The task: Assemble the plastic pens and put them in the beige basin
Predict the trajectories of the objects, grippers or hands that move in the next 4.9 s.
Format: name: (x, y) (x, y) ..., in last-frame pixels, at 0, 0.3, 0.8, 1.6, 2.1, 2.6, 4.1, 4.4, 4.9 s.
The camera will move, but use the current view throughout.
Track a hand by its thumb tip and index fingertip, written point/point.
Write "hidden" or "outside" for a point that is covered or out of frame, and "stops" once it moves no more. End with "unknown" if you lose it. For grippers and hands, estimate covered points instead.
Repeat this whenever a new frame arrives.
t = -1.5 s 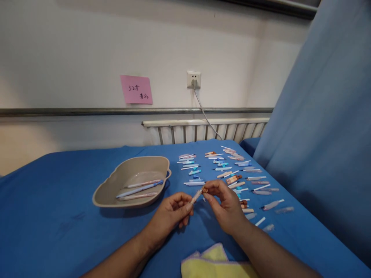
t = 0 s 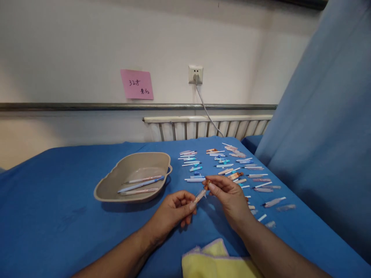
pale pink pen: (198, 198) (194, 202) (192, 205) (198, 202) (195, 197) (196, 194) (191, 208) (189, 207) (184, 210)
left hand: (199, 204)/(196, 206) (197, 202)/(195, 204) (196, 201)/(196, 206) (199, 208)/(196, 208) (196, 199)/(194, 207) (195, 197)/(196, 202) (194, 204)/(198, 203) (192, 206)/(197, 202) (193, 200)/(198, 200)
right hand: (208, 185)/(208, 179) (209, 186)/(209, 179) (209, 188)/(209, 181) (207, 186)/(207, 184) (212, 179)/(207, 182) (207, 184)/(206, 184) (208, 187)/(209, 188) (205, 189)/(204, 189) (207, 194)/(203, 194)

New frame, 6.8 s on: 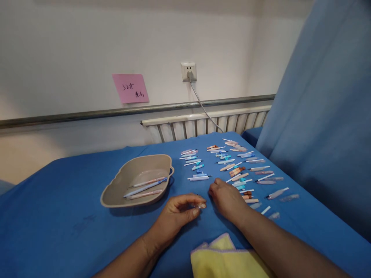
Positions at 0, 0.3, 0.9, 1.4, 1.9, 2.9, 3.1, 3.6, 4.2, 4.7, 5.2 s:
pale pink pen: (199, 206) (195, 192) (196, 195) (195, 196) (196, 197) (195, 199) (195, 199) (194, 199) (196, 202) (187, 217) (184, 219)
left hand: (201, 213)/(203, 205) (197, 199)/(200, 193) (198, 199)/(204, 192) (198, 198)/(204, 194) (198, 200)/(205, 193) (199, 200)/(204, 203) (199, 201)/(204, 202) (199, 201)/(204, 199) (203, 204)/(206, 203) (200, 200)/(206, 199) (200, 203)/(203, 198)

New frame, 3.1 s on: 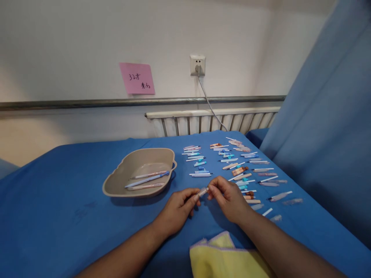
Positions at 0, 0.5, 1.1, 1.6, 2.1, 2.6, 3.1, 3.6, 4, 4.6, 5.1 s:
pale pink pen: (201, 194) (200, 194) (202, 196) (193, 210) (190, 212) (188, 213) (190, 208) (189, 210) (161, 176) (155, 179) (144, 181)
tiny white pen plunger: (208, 189) (208, 188) (211, 186) (211, 187) (210, 190) (207, 196) (207, 198) (207, 196) (201, 198) stops
left hand: (201, 196)/(205, 198) (200, 197)/(206, 195) (205, 200)/(207, 199) (202, 196)/(208, 195) (201, 199)/(204, 194) (200, 197)/(201, 194) (200, 195)/(203, 193) (202, 199)/(204, 196) (172, 177)/(178, 171) (155, 183)/(154, 186) (149, 175)/(153, 174)
right hand: (211, 187)/(210, 192) (212, 187)/(210, 192) (212, 181)/(212, 188) (211, 181)/(212, 188) (210, 184)/(211, 190) (207, 195)/(209, 200) (206, 190)/(209, 197) (208, 192)/(210, 197) (207, 198)/(208, 202) (210, 191)/(210, 196) (208, 196)/(210, 200)

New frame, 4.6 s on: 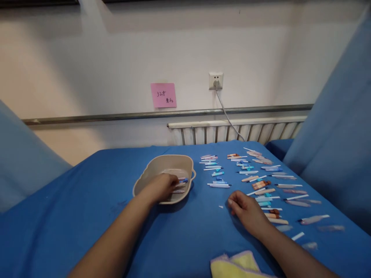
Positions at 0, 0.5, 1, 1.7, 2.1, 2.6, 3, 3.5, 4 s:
pale pink pen: (180, 183) (172, 184) stops
light blue pen barrel: (220, 186) (220, 186) (220, 186) (218, 186) (218, 187) (219, 190) (221, 194) (218, 183) (218, 195)
white pen refill: (219, 184) (219, 184) (219, 184) (219, 184) (219, 184) (219, 184) (226, 193) (230, 183) (242, 185)
left hand: (178, 187)/(176, 189) (172, 179)/(176, 178) (219, 204)/(230, 195) (213, 190)/(216, 187) (211, 189)/(215, 187) (210, 191)/(214, 192) (212, 195)/(217, 197) (214, 186)/(216, 183) (219, 187)/(220, 194)
right hand: (230, 201)/(230, 206) (229, 205)/(230, 210) (235, 186)/(236, 188) (240, 182)/(241, 183) (244, 180)/(244, 181) (237, 186)/(237, 187) (234, 197)/(228, 190) (243, 194)/(237, 195) (244, 179)/(239, 186)

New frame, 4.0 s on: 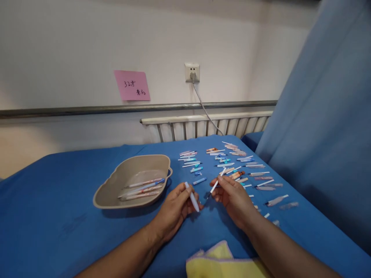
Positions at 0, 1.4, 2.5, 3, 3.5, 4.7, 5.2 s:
light blue pen barrel: (192, 197) (198, 207) (200, 199) (198, 193) (197, 196) (190, 210) (192, 211)
white pen refill: (217, 183) (216, 187) (205, 186) (199, 189) (197, 192) (197, 195) (199, 195)
left hand: (194, 188)/(195, 195) (206, 207)/(208, 212) (209, 202)/(204, 208) (206, 195)/(204, 199) (204, 196)/(202, 199) (203, 197)/(203, 196) (205, 201)/(204, 202)
right hand: (219, 176)/(214, 184) (217, 179)/(220, 175) (208, 186)/(208, 182) (208, 183)/(204, 190) (204, 189)/(202, 187) (203, 190)/(202, 193) (204, 195)/(203, 194)

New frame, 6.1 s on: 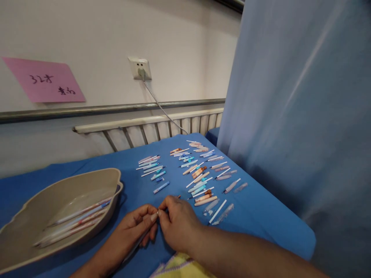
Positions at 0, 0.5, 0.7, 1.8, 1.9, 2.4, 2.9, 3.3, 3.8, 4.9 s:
light blue pen barrel: (140, 240) (141, 239) (140, 239) (134, 235) (134, 235) (137, 233) (137, 233) (150, 223) stops
white pen refill: (157, 215) (157, 215) (155, 215) (149, 207) (149, 206) (148, 204) (147, 205) (156, 215) stops
left hand: (161, 215)/(160, 223) (162, 215)/(158, 223) (161, 215)/(158, 224) (149, 208)/(151, 214) (148, 207)/(151, 212) (148, 207)/(152, 210) (148, 207)/(151, 210) (157, 217)/(159, 220) stops
right hand: (162, 213)/(160, 213) (161, 215)/(158, 215) (161, 214)/(158, 215) (166, 212)/(159, 213) (163, 218)/(155, 220) (170, 223)/(163, 223) (165, 214)/(163, 216) (155, 209)/(162, 209) (156, 210)/(162, 212) (159, 207)/(158, 209)

